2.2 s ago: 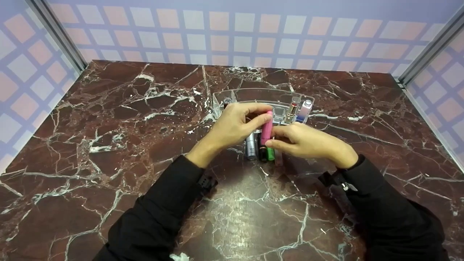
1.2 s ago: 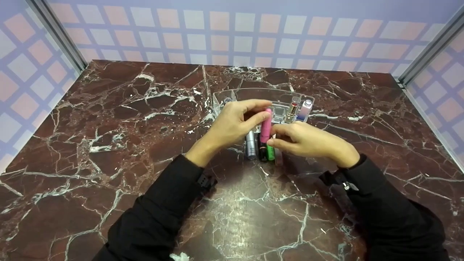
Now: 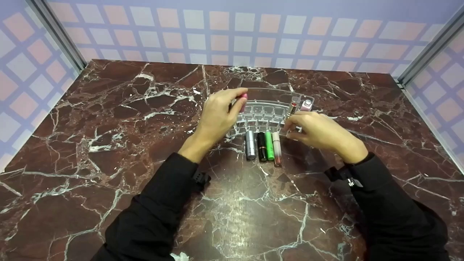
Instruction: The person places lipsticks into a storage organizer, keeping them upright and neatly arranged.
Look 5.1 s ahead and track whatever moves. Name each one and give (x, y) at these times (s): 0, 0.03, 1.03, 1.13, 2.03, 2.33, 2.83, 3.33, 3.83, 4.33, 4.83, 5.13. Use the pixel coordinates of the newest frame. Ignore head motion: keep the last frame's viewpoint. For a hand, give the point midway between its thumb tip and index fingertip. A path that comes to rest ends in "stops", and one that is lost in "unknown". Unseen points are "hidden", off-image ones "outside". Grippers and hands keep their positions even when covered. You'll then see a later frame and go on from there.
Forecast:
left hand: (244, 92) (243, 92) (238, 95) (238, 96) (236, 97) (236, 97) (236, 95) (227, 104) (225, 123) (223, 127) stops

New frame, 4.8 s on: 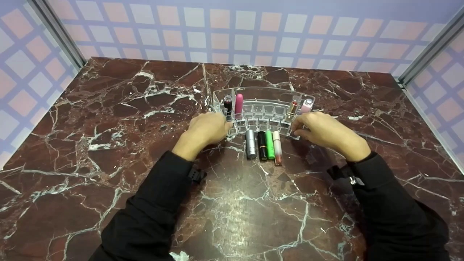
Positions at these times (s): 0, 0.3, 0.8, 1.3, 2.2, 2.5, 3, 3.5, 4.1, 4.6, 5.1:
white and coral lip gloss tube: (277, 148) (277, 148) (277, 148) (277, 148) (277, 148) (278, 149) (283, 151) (289, 153) stops
green lipstick tube: (270, 145) (270, 145) (270, 145) (270, 145) (270, 145) (270, 145) (270, 146) (277, 146) (282, 147) stops
right hand: (291, 131) (291, 131) (291, 131) (284, 134) (279, 138) (279, 139) (284, 143) (287, 145) (289, 149) stops

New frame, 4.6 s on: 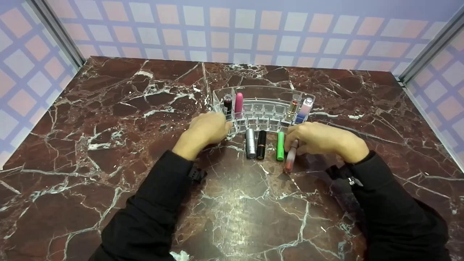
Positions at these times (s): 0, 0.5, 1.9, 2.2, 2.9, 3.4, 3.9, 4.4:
white and coral lip gloss tube: (291, 155) (293, 154) (285, 119) (277, 116) (272, 111) stops
left hand: (225, 126) (225, 125) (268, 131) (262, 126) (257, 120) (257, 126) stops
right hand: (290, 150) (291, 149) (285, 116) (282, 113) (284, 107) stops

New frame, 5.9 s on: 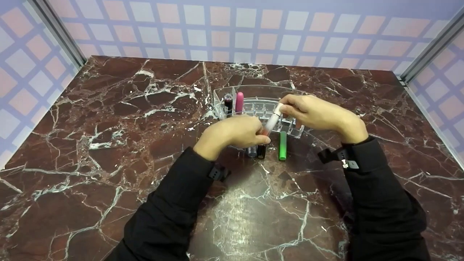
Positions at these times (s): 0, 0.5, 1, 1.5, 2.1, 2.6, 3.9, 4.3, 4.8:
white and coral lip gloss tube: (273, 120) (274, 124) (275, 124) (276, 123) (277, 122) (276, 121) (279, 112) (281, 103) (284, 98)
left hand: (261, 141) (264, 145) (265, 143) (267, 143) (271, 142) (272, 142) (263, 137) (250, 128) (234, 121)
right hand: (277, 108) (276, 108) (275, 107) (275, 106) (274, 104) (273, 104) (278, 94) (282, 86) (280, 90)

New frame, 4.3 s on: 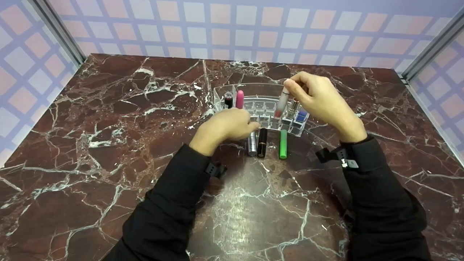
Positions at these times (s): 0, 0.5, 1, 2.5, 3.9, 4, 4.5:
left hand: (250, 127) (234, 119) (222, 122) stops
right hand: (282, 84) (280, 88) (282, 93) (282, 96) (292, 82) (298, 78) (310, 99)

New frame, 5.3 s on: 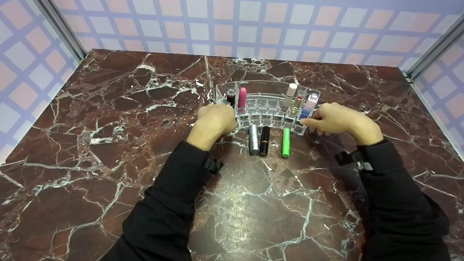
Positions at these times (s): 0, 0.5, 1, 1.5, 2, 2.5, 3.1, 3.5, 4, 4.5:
left hand: (225, 122) (225, 122) (225, 123) (225, 123) (225, 123) (225, 123) (235, 119) (245, 122) (246, 124) (247, 130)

